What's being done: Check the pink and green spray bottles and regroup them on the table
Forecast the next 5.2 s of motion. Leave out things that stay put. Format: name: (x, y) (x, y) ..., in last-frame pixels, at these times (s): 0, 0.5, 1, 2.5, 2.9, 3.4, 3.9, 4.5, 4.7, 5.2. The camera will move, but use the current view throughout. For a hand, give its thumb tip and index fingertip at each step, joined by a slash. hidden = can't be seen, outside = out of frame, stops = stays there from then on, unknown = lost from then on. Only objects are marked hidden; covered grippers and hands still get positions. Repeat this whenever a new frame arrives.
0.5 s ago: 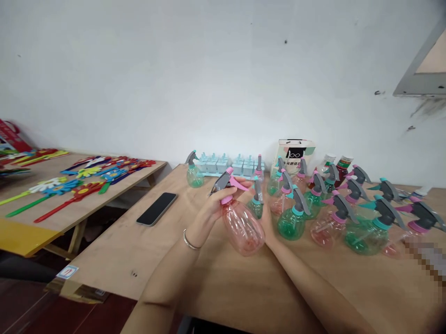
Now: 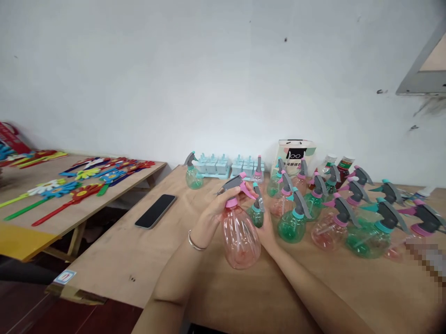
pink spray bottle: (240, 230) (235, 236) (245, 226) (181, 189) stops
green spray bottle with teal collar: (256, 210) (256, 211) (258, 207) (253, 216) (253, 216) (248, 215) (229, 218) (226, 225) (231, 237) (244, 242)
pink spray bottle: (259, 172) (259, 172) (259, 172) (259, 172) (259, 172) (259, 172) (256, 182) (254, 195) (261, 212) (270, 223)
left hand: (245, 186)/(249, 193) (249, 192)/(247, 202) (244, 185)/(245, 197) (184, 171)/(181, 169) (185, 172)/(170, 165) (254, 214)/(241, 188) (233, 203)/(229, 193) (227, 200)/(229, 195) (235, 206)/(239, 203) (247, 207)/(247, 209)
right hand: (248, 218)/(257, 201) (248, 219)/(257, 203) (248, 219)/(258, 201) (247, 223)/(257, 208) (246, 224)/(257, 207) (244, 224)/(253, 207) (246, 189)/(261, 181) (245, 202)/(261, 191) (250, 217)/(266, 204) (255, 225)/(271, 210)

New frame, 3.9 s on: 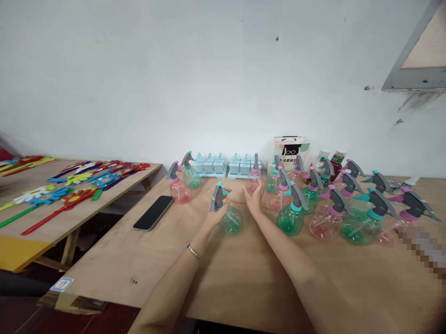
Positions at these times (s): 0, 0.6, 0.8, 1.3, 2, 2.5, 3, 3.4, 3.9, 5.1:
green spray bottle with teal collar: (229, 215) (227, 223) (232, 233) (245, 237) (241, 239) (239, 240) (181, 218) (162, 212) hidden (168, 206)
pink spray bottle: (254, 178) (253, 190) (261, 205) (269, 214) (268, 215) (267, 214) (266, 215) (264, 215) (263, 216) (246, 226)
left hand: (232, 200)/(229, 191) (227, 197)/(229, 192) (235, 202)/(239, 199) (247, 202)/(247, 204) (244, 206)/(246, 205) (242, 203)/(244, 209) (187, 195)/(186, 192) (163, 190)/(162, 187) unknown
right hand: (245, 186)/(258, 178) (244, 199)/(260, 188) (250, 213)/(265, 200) (256, 221)/(270, 205) (255, 221)/(269, 205) (255, 221)/(269, 205) (255, 222)/(268, 206) (253, 225)/(267, 208) (254, 224)/(266, 208) (291, 224)/(313, 212)

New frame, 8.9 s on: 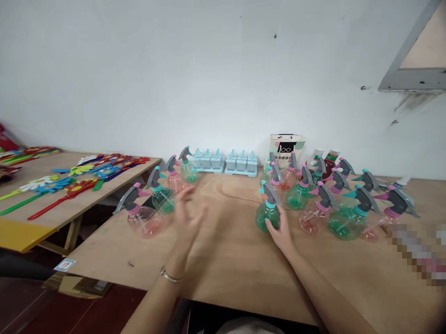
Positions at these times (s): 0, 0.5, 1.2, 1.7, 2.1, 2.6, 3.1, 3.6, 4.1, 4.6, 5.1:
green spray bottle with teal collar: (268, 212) (255, 219) (245, 228) (246, 231) (245, 229) (241, 231) (219, 208) (207, 194) (206, 170) (207, 166) (207, 166)
pink spray bottle: (274, 179) (274, 179) (273, 193) (275, 201) (275, 202) (274, 202) (273, 202) (272, 201) (271, 200) (270, 202) (246, 210)
left hand: (206, 205)/(190, 190) (262, 210)/(253, 193) (248, 199)/(246, 198) (241, 193)/(241, 200) (236, 189)/(239, 198) (236, 189)/(242, 198) (227, 185)/(225, 185) (215, 193)/(203, 184) (213, 175)/(196, 168) (226, 176)/(216, 169) (255, 198)/(247, 182)
right hand: (267, 218)/(274, 204) (255, 230)/(261, 211) (263, 202)/(279, 191) (265, 209)/(279, 197) (264, 209)/(279, 197) (264, 210)/(278, 198) (264, 210)/(278, 198) (263, 211)/(277, 198) (263, 212)/(276, 199) (260, 213)/(275, 199) (258, 208)/(263, 198)

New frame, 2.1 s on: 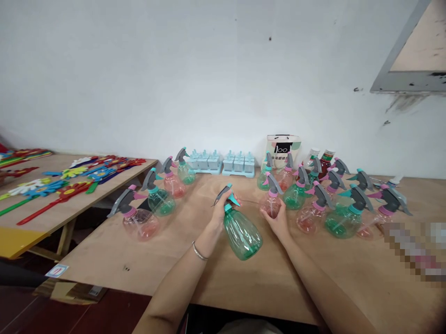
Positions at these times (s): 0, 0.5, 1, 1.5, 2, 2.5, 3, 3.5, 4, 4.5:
green spray bottle with teal collar: (242, 230) (236, 232) (216, 209) (205, 196) (203, 171) (204, 168) stops
pink spray bottle: (272, 202) (271, 202) (270, 202) (269, 201) (268, 200) (267, 202) (243, 210) (241, 209) (237, 217) (236, 218)
green spray bottle with teal collar: (265, 176) (265, 176) (265, 176) (265, 176) (265, 176) (265, 176) (265, 176) (266, 174) (271, 203) (270, 203)
left hand: (233, 190)/(236, 199) (233, 190)/(240, 199) (224, 186)/(223, 186) (212, 195)/(200, 186) (210, 176)/(193, 170) (223, 177)/(213, 170) (253, 199)/(245, 183) (246, 190)/(246, 186) (240, 183)/(239, 192) (245, 189)/(245, 193)
right hand: (262, 210)/(276, 198) (262, 211)/(276, 198) (261, 211)/(275, 198) (260, 212)/(274, 199) (260, 213)/(274, 199) (257, 214)/(272, 200) (255, 209)/(261, 199) (259, 179)/(273, 174) (266, 210)/(279, 197) (266, 210)/(278, 197)

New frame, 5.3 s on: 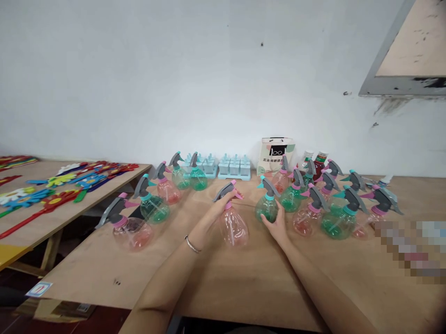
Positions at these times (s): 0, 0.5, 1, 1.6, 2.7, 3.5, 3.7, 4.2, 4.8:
pink spray bottle: (233, 221) (204, 206) (188, 190) stops
green spray bottle with teal collar: (267, 206) (267, 207) (265, 207) (263, 207) (242, 218) (240, 226) (242, 224) (242, 221) (235, 226)
pink spray bottle: (307, 216) (307, 216) (307, 216) (307, 216) (307, 216) (278, 216) stops
left hand: (238, 191)/(239, 197) (210, 182)/(209, 184) (191, 172)/(189, 173) (192, 186)/(173, 181) (245, 196)/(245, 189) (242, 189)/(243, 193) (243, 187)/(243, 193) (242, 189)/(244, 191) (242, 190)/(241, 198)

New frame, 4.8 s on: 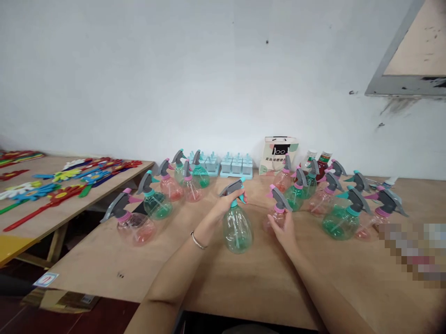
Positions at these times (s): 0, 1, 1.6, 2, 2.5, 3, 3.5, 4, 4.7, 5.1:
green spray bottle with teal collar: (237, 224) (181, 198) (183, 201) stops
pink spray bottle: (278, 215) (277, 215) (273, 215) (253, 220) (244, 217) (243, 222) (241, 229) (241, 230) (245, 226) (212, 225)
green spray bottle with pink collar: (295, 194) (295, 194) (295, 194) (295, 194) (289, 197) (272, 212) stops
left hand: (244, 188)/(244, 196) (185, 181)/(176, 179) (241, 215)/(228, 194) (263, 207)/(257, 191) (246, 190)/(246, 187) (247, 188)/(245, 192) (248, 189)/(246, 199) (249, 191)/(249, 198) (249, 191)/(248, 199) (224, 198)/(222, 197)
right hand: (270, 215)/(277, 209) (269, 215)/(277, 208) (266, 221)/(271, 208) (274, 219)/(276, 204) (281, 196)/(296, 189) (265, 216)/(278, 203) stops

